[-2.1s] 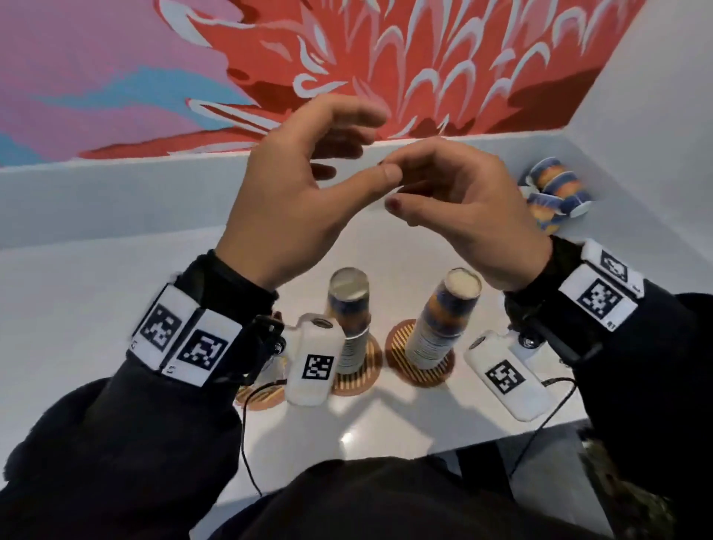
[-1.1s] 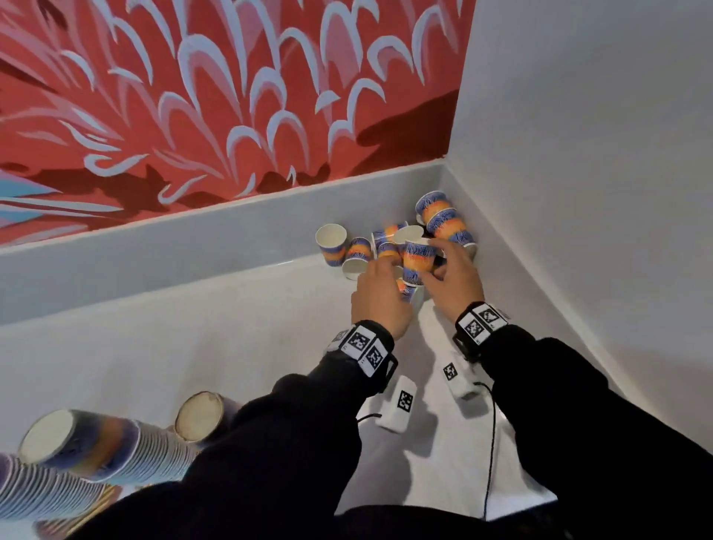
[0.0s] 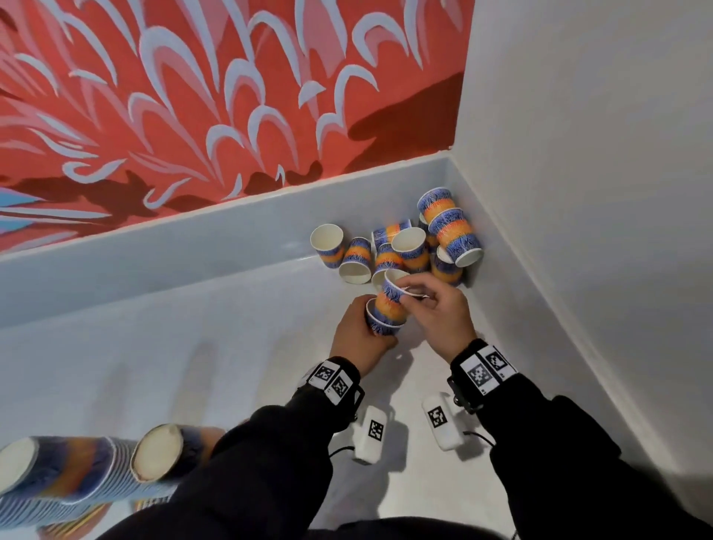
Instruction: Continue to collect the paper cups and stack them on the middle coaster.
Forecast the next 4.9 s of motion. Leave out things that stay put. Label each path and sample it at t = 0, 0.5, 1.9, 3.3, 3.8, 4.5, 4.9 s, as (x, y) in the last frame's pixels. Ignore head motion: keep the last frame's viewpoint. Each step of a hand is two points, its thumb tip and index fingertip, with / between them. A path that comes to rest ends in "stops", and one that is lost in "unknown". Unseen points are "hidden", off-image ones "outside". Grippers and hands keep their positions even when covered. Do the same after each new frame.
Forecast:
blue and orange paper cup: (381, 321) (375, 326) (364, 340) (378, 345) (339, 358) outside outside
blue and orange paper cup: (393, 297) (373, 315) hidden hidden hidden hidden hidden
blue and orange paper cup: (457, 237) (444, 227) (410, 321) hidden hidden hidden hidden
blue and orange paper cup: (437, 206) (437, 206) (437, 206) (398, 314) (366, 328) hidden hidden
left hand: (395, 342)/(382, 306) (393, 340)/(364, 305) (383, 344)/(353, 326) (394, 372)/(366, 327) (355, 406)/(335, 341) outside outside
right hand: (403, 296)/(400, 278) (430, 264)/(451, 226) (396, 327)/(404, 293) (400, 327)/(385, 318) (298, 405)/(297, 331) outside outside

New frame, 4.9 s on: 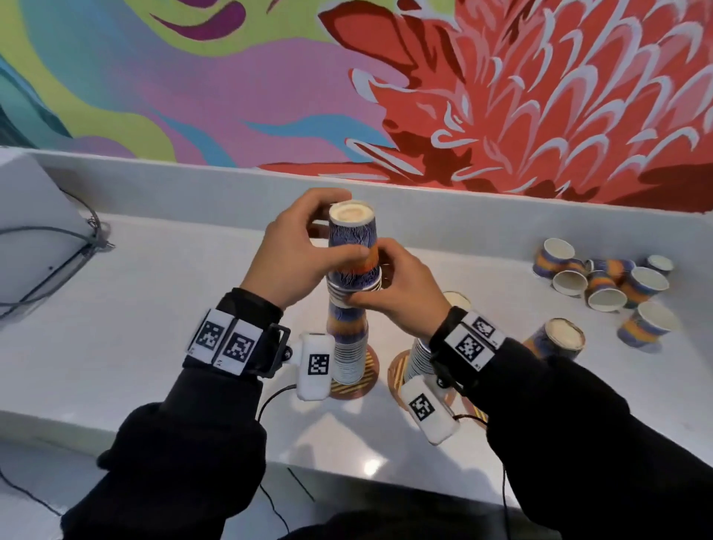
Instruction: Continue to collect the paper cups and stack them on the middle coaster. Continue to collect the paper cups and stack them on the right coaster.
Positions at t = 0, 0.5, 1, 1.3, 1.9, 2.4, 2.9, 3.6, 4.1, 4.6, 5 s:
blue and orange paper cup: (353, 243) (347, 300) stops
blue and orange paper cup: (646, 323) (646, 323) (646, 323) (646, 323) (646, 323) (655, 320) (653, 320) (668, 326) (682, 316) outside (661, 234)
blue and orange paper cup: (570, 278) (570, 278) (570, 278) (570, 278) (570, 278) (573, 269) (680, 290) (654, 319) hidden hidden hidden
blue and orange paper cup: (603, 292) (603, 292) (603, 292) (603, 292) (603, 292) (603, 292) (605, 290) (609, 288) (685, 278) outside hidden
left hand: (364, 250)/(348, 200) (380, 276)/(368, 227) (634, 238)/(625, 215) outside (614, 313)/(597, 297) (611, 282)/(598, 272) (699, 275)/(694, 283) (612, 301)/(616, 297) (694, 244)/(677, 263) outside (645, 238)/(627, 195)
right hand: (344, 298)/(359, 250) (359, 307)/(376, 256) (593, 280)/(601, 251) outside (650, 328)/(678, 311) (643, 312)/(652, 312) (638, 325)/(652, 312) (657, 319)/(668, 317) (657, 316)/(688, 294) outside outside/(683, 214)

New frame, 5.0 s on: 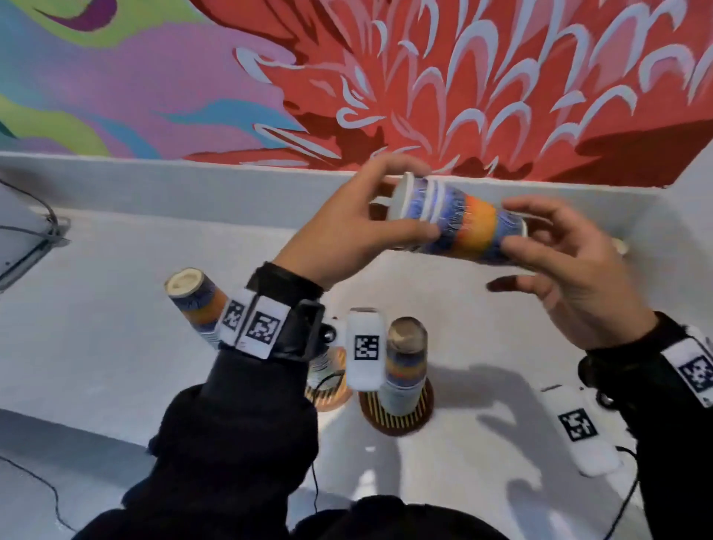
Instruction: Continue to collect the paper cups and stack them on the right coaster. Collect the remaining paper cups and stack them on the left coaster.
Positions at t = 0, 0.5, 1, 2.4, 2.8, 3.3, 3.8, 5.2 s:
blue and orange paper cup: (468, 226) (300, 224) (284, 302) hidden hidden hidden hidden hidden
blue and orange paper cup: (596, 271) (596, 271) (596, 271) (596, 271) (596, 275) (585, 282) (596, 298) (603, 312)
blue and orange paper cup: (493, 236) (493, 236) (493, 236) (493, 236) (492, 231) (506, 251) (613, 263) (601, 299)
blue and orange paper cup: (562, 252) (562, 252) (562, 252) (562, 252) (562, 252) (562, 252) hidden (553, 273)
left hand: (435, 233)/(426, 181) (280, 280)/(279, 222) (282, 310)/(290, 255) (553, 252)/(564, 248) (516, 252)/(530, 246) (516, 244)/(519, 227) (626, 241)/(635, 238) (554, 287)/(541, 272)
right hand: (512, 241)/(507, 200) (302, 213)/(319, 173) (272, 281)/(293, 227) (612, 282)/(652, 269) (578, 284)/(610, 269) (573, 279)/(598, 271) (585, 290)/(608, 282) (590, 305)/(620, 297)

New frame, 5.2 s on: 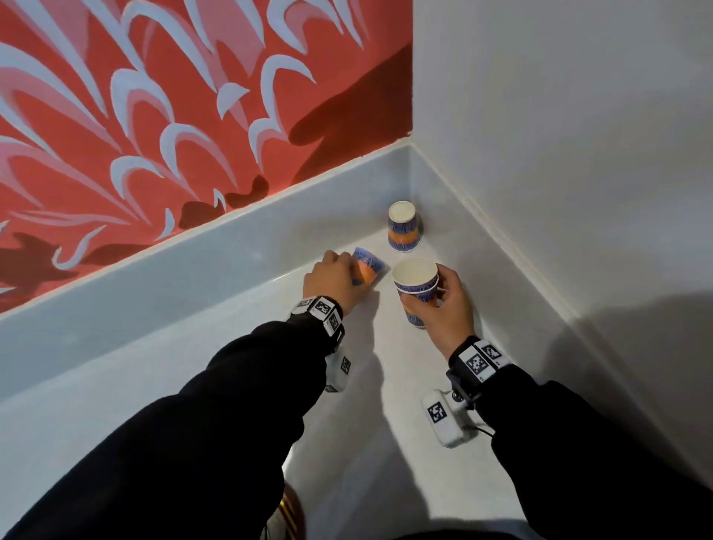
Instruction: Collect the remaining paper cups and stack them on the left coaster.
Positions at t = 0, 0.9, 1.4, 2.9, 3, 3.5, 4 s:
blue and orange paper cup: (418, 297) (422, 281) (422, 280) outside outside outside outside
blue and orange paper cup: (364, 268) (412, 219) (417, 265) hidden hidden hidden hidden
blue and orange paper cup: (403, 225) (406, 219) (407, 215) outside outside hidden hidden
left hand: (369, 287)/(352, 275) (432, 238)/(400, 191) (416, 235)/(410, 199) outside/(162, 471) outside/(115, 527) outside outside
right hand: (402, 298)/(426, 270) (407, 282)/(430, 252) (404, 290)/(430, 261) outside/(276, 456) outside/(199, 475) outside outside

